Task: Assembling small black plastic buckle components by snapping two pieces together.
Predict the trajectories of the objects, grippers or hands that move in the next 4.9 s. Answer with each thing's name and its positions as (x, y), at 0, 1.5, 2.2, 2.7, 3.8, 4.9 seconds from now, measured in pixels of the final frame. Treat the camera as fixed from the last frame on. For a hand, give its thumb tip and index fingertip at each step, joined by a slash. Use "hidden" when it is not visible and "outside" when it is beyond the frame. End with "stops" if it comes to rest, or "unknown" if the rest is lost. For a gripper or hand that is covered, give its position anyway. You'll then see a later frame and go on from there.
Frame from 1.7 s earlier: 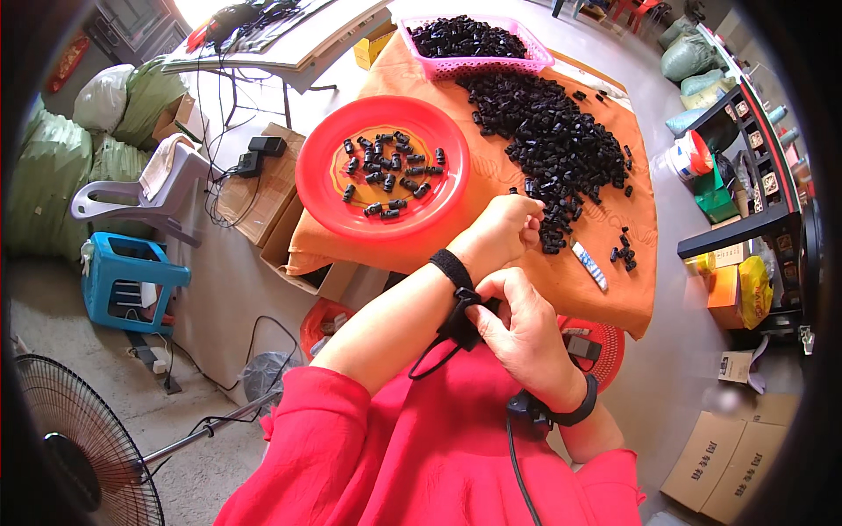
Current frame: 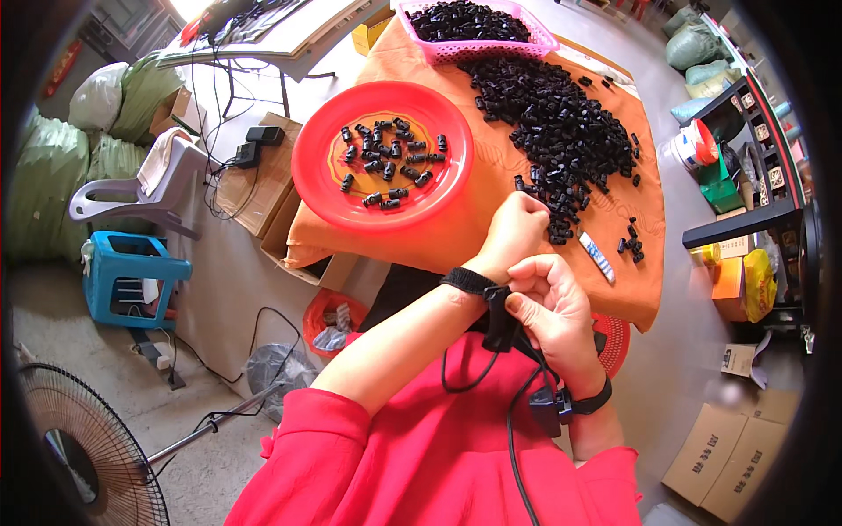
left hand: (545, 215)/(542, 210) (550, 257)/(541, 243) (563, 297)/(567, 279) (574, 279)/(577, 260) (537, 121)/(535, 124) (523, 191)/(533, 195)
right hand: (512, 296)/(520, 268) (543, 281)/(531, 263) (491, 278)/(491, 266) (530, 258)/(523, 225) (521, 247)/(498, 237) (602, 250)/(606, 235)

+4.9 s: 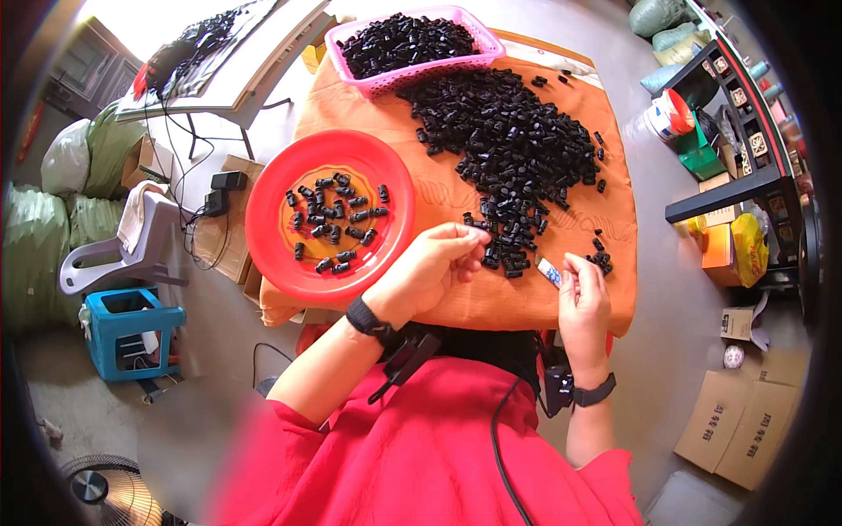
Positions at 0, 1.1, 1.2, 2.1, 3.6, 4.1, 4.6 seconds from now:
left hand: (473, 231)/(484, 233) (484, 268)/(492, 270) (481, 268)/(491, 269) (466, 250)/(473, 248) (447, 167)/(452, 178) (427, 159)/(433, 167) (476, 157)/(461, 146)
right hand: (563, 276)/(567, 260) (577, 256)/(580, 250) (573, 259)/(578, 252) (545, 270)/(556, 271) (519, 286)/(525, 269) (462, 305)/(447, 299) (461, 300)/(445, 300)

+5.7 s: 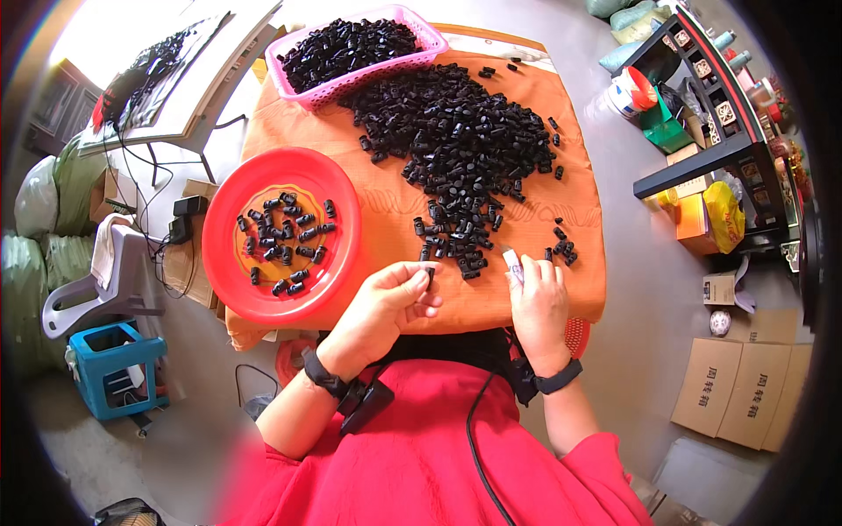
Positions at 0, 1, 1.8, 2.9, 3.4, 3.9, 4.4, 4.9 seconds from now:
small blade with blue-and-white wrapped handle: (514, 267) (491, 293) (466, 306) (448, 320) (442, 321) (442, 322) (461, 310) (448, 329)
small black plastic buckle piece: (429, 276) (438, 300) (438, 297) (444, 307) (442, 310) (442, 311) (439, 319) (436, 310)
left hand: (424, 271)/(435, 272) (431, 298)/(450, 289) (428, 291)/(449, 292) (435, 296)/(446, 310) (434, 301)/(445, 312) (433, 302)/(443, 313) (434, 308)/(441, 318) (430, 302)/(441, 312)
right hand: (514, 275)/(525, 261) (486, 301)/(488, 282) (478, 307)/(475, 300) (461, 299)/(463, 270) (457, 303)/(460, 275) (457, 304)/(459, 276) (473, 294)/(480, 262) (452, 304)/(456, 296)

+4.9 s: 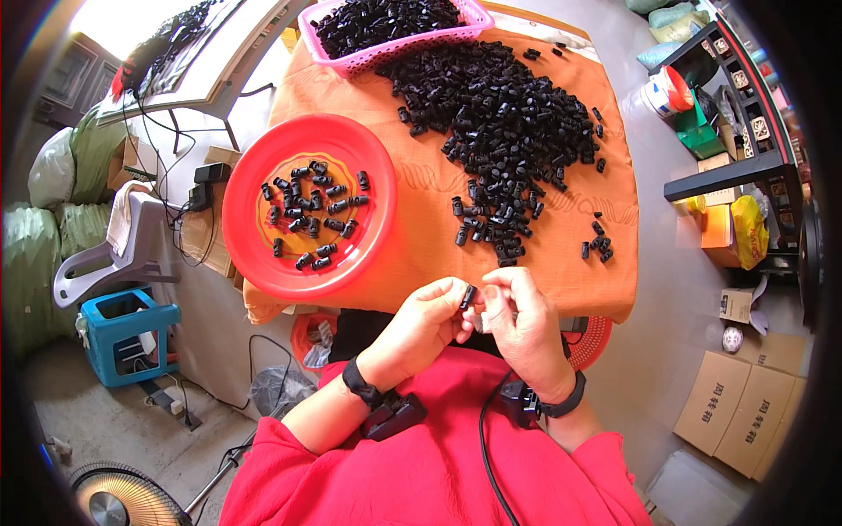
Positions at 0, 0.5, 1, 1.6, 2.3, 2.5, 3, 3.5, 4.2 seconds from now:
small blade with blue-and-white wrapped handle: (484, 320) (498, 315) (510, 311) (494, 330) (497, 330) (499, 330) (503, 329) (495, 341) (490, 341)
small black plastic buckle piece: (462, 237) (462, 237) (462, 232) (486, 287) (489, 286) (490, 289) (480, 290) (482, 298) (479, 311)
left hand: (463, 288)/(474, 299) (456, 275)/(471, 286) (464, 245)/(452, 236) (473, 273)/(478, 295) (471, 279)/(486, 274) (477, 283)/(495, 274) (470, 279)/(486, 284) (472, 283)/(480, 293) (478, 289)/(480, 301)
right hand: (486, 292)/(491, 284) (502, 282)/(499, 281) (514, 279)/(511, 278) (498, 296)/(498, 282) (498, 295)/(501, 290) (507, 288)/(498, 299) (500, 291)/(494, 299) (477, 319)/(483, 279) (487, 303)/(486, 294)

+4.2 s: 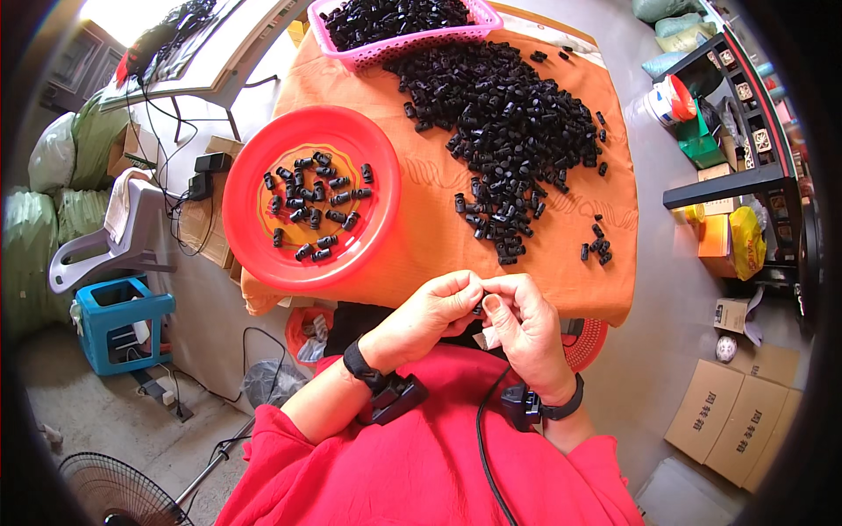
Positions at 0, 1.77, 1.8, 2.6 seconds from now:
small blade with blue-and-white wrapped handle: (488, 338) (483, 309) stops
right hand: (487, 300)/(486, 291) (500, 279)/(504, 255) (500, 280)/(504, 255) (493, 281)/(500, 262)

